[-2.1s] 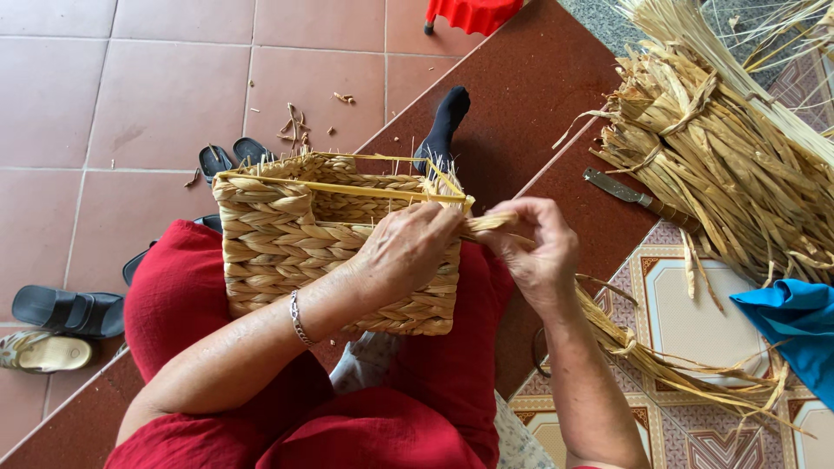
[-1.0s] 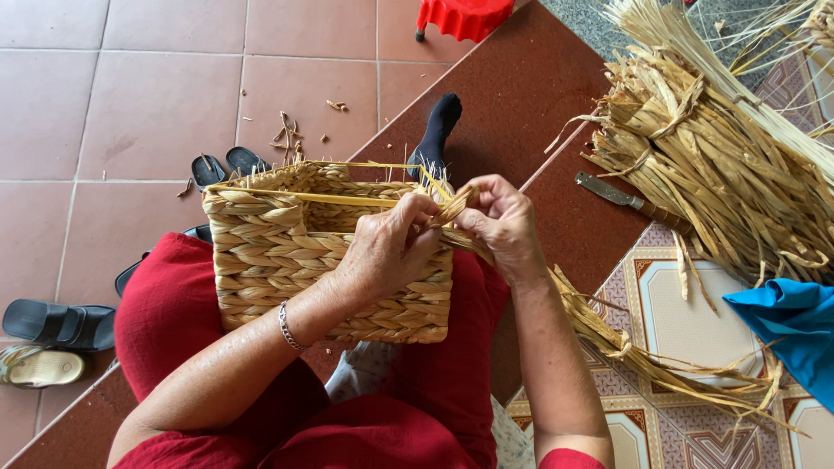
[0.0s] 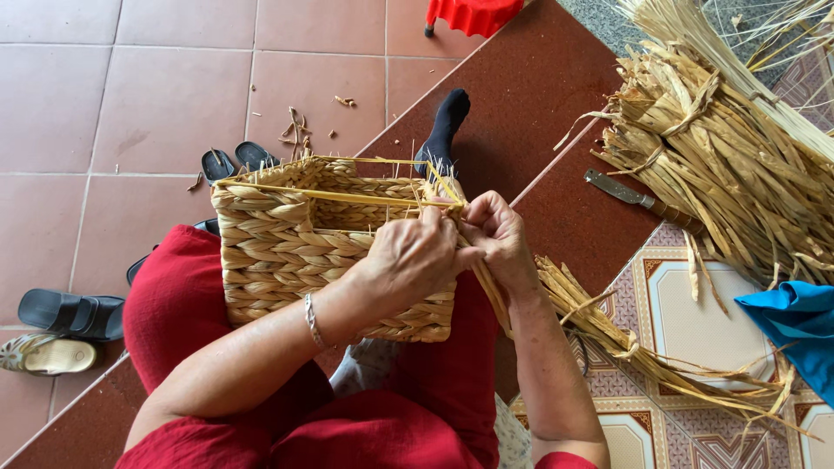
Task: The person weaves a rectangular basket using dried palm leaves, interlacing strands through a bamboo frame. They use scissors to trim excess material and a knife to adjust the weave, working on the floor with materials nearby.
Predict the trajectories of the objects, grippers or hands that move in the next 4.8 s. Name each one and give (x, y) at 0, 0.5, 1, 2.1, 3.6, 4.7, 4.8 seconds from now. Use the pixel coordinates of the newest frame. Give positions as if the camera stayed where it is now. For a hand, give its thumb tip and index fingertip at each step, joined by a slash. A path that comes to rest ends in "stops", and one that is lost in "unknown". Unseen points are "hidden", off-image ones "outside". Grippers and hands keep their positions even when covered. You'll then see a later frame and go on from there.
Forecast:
woven rectangular basket: (334, 251) (344, 250) (342, 248) (340, 248) (312, 248) (336, 244) (336, 244)
left hand: (480, 258)/(434, 234) (353, 240)/(359, 226) (244, 178)/(243, 164) (455, 211)/(436, 186) (421, 250)/(424, 241) (530, 369)/(565, 338) (518, 365)/(533, 346)
right hand: (459, 222)/(469, 218) (491, 227)/(511, 234) (478, 210)/(468, 221) (488, 231)/(489, 239) (517, 394)/(502, 406) (542, 348)/(556, 341) (538, 348)/(555, 342)

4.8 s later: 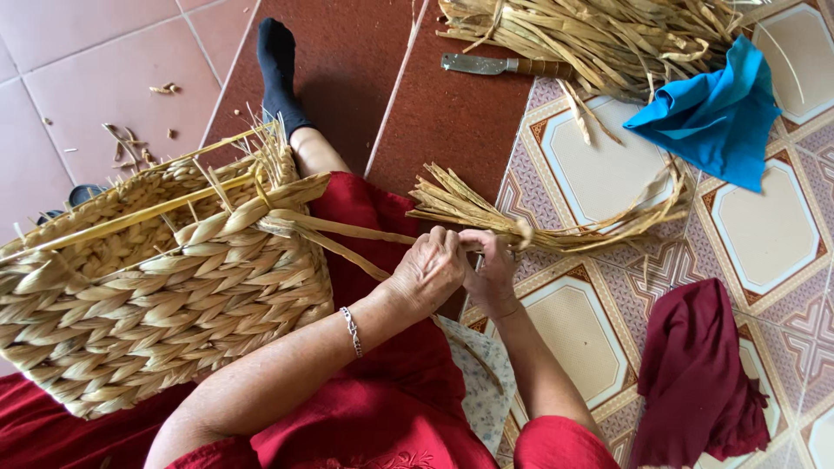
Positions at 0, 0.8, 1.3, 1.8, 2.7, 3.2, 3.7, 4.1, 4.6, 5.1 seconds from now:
long dried leaf strand: hidden (361, 238) (224, 200) (235, 249) (246, 245) (241, 259) (232, 256) (253, 262) (256, 262) (235, 231)
left hand: (441, 270)/(448, 246) (269, 240)/(266, 222) (121, 256)/(80, 178) (150, 290)/(113, 235) (184, 305)/(134, 256) (205, 271)/(238, 274) (178, 304)/(153, 282) (246, 301)/(225, 259) (274, 282)/(215, 229) (229, 232)/(231, 220)
right hand: (455, 246)/(465, 233) (440, 228)/(438, 192) (311, 197)/(294, 174) (306, 248)/(289, 249) (306, 226)/(309, 231) (272, 255)/(257, 232) (290, 241)/(290, 247) (267, 238)/(262, 231) (265, 230)/(248, 223) (253, 242)/(226, 225)

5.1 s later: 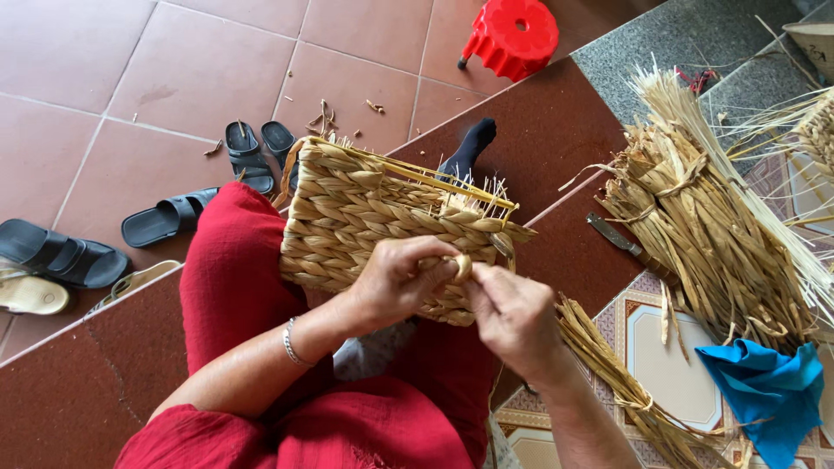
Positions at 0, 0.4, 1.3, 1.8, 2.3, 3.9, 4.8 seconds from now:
woven rectangular basket: (395, 221) (395, 221) (395, 221) (395, 221) (395, 221) (380, 234) (377, 247)
long dried leaf strand: (460, 268) (449, 265) (436, 271) (490, 271) (612, 182) (803, 326) (573, 291)
left hand: (453, 265)/(457, 258) (373, 235)/(387, 221) (452, 167)/(485, 173) (548, 207)/(537, 248) (613, 199)/(602, 238) (470, 233)/(469, 223) (461, 232)/(453, 218)
right hand: (469, 283)/(466, 263) (513, 300)/(511, 290) (483, 299)/(489, 290) (599, 167)/(543, 181) (771, 66)/(733, 77) (805, 201)/(791, 197) (488, 226)/(480, 225)

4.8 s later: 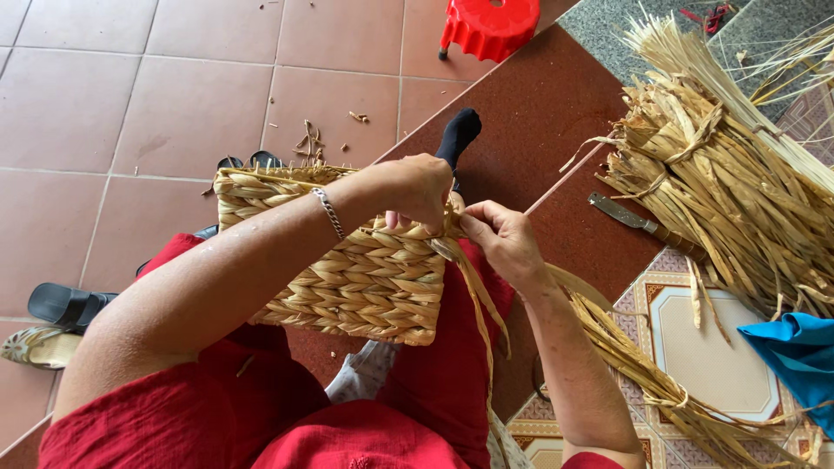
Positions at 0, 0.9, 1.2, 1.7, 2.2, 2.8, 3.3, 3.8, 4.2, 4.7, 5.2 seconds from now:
woven rectangular basket: (341, 261) (339, 269) (340, 270) (341, 266) (279, 241) (335, 221) (369, 237) (354, 243) (333, 240) (341, 238) (349, 234)
long dried leaf strand: (563, 278) (561, 274) (531, 275) (543, 258) (400, 211) (322, 197) (332, 231) (294, 230) (264, 237) (281, 231) (293, 255)
left hand: (429, 231)/(422, 217) (437, 236)/(417, 233) (430, 229)/(439, 240) (455, 233)/(444, 229) (298, 193)/(294, 195) (177, 232)/(186, 211) (246, 260)/(240, 227) (259, 246)/(267, 226) (273, 268)/(275, 242) (255, 258)/(249, 250) (266, 242)/(258, 238)
right hand: (462, 220)/(455, 220) (473, 249)/(473, 246) (476, 288)/(471, 274) (457, 226)/(452, 220) (442, 202)/(447, 207) (448, 181)/(468, 182) (468, 206)/(497, 190) (298, 234)/(289, 216) (250, 226)/(247, 218) (292, 235)/(302, 221) (297, 255)/(305, 250)

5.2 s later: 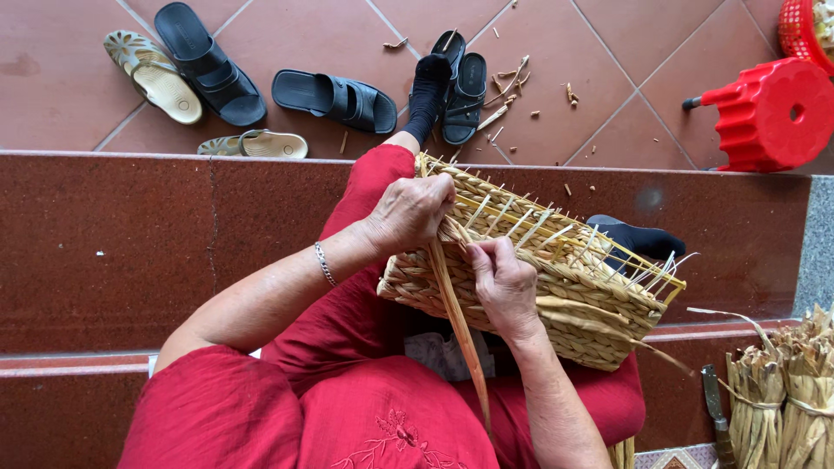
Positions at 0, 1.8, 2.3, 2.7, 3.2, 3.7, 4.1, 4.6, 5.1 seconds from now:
woven rectangular basket: (528, 267) (490, 280) (524, 270) (522, 263) stops
black metal scissors: hidden (521, 457) (627, 380) (488, 241) (468, 240) (464, 240) (461, 239) (460, 238) (709, 344)
long dried leaf strand: (467, 240) (536, 316) (524, 274) (581, 320) (613, 349) (624, 363) (626, 368) stops
left hand: (449, 202)/(448, 195) (377, 199)/(387, 178) (423, 190)/(425, 186) (433, 201)/(432, 198) (441, 201)/(438, 198) (446, 204)/(440, 197) (447, 199)/(442, 194) (457, 168)/(452, 166) (396, 174)/(402, 167)
right hand: (472, 246)/(480, 246) (529, 459)/(544, 455) (594, 384)/(637, 371) (454, 266)/(479, 208) (449, 259)/(471, 208) (448, 261)/(469, 206) (444, 253)/(467, 202) (443, 253)/(465, 199) (689, 336)/(721, 334)

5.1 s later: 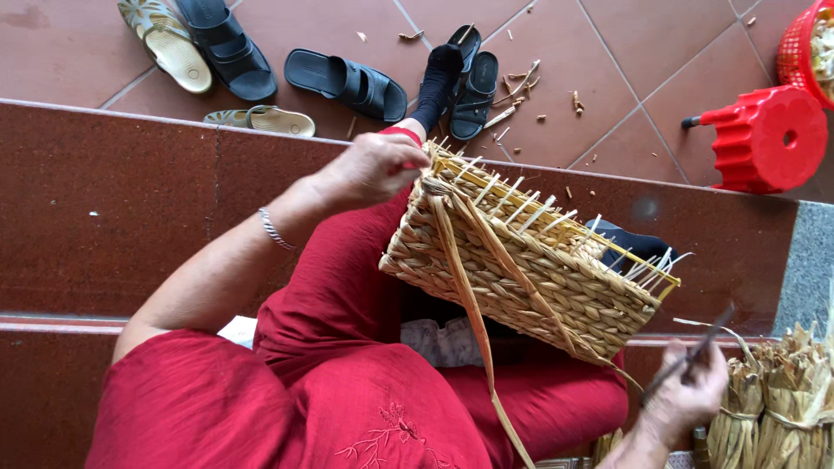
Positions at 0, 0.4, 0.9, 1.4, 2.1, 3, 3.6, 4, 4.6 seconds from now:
black metal scissors: (691, 354) (612, 433) hidden hidden hidden hidden hidden hidden hidden
long dried leaf strand: (521, 280) (521, 277) (531, 259) (514, 223) (517, 238) (502, 223) (503, 238) (530, 253) (514, 250)
left hand: (414, 170)/(421, 163) (444, 189)/(448, 178) (451, 201)/(450, 185) (461, 194)/(455, 196) (466, 201)/(462, 195) (456, 218)/(463, 210) (475, 205)/(485, 190) (487, 197)/(500, 189) (499, 227)/(496, 210)
right hand: (674, 345)/(702, 346) (593, 413)/(621, 429) (596, 349)/(601, 346) (533, 226)/(539, 229) (530, 238)/(541, 239) (493, 220)/(522, 225) (499, 245)/(524, 243) (503, 265)/(514, 239) (532, 223)/(537, 220)

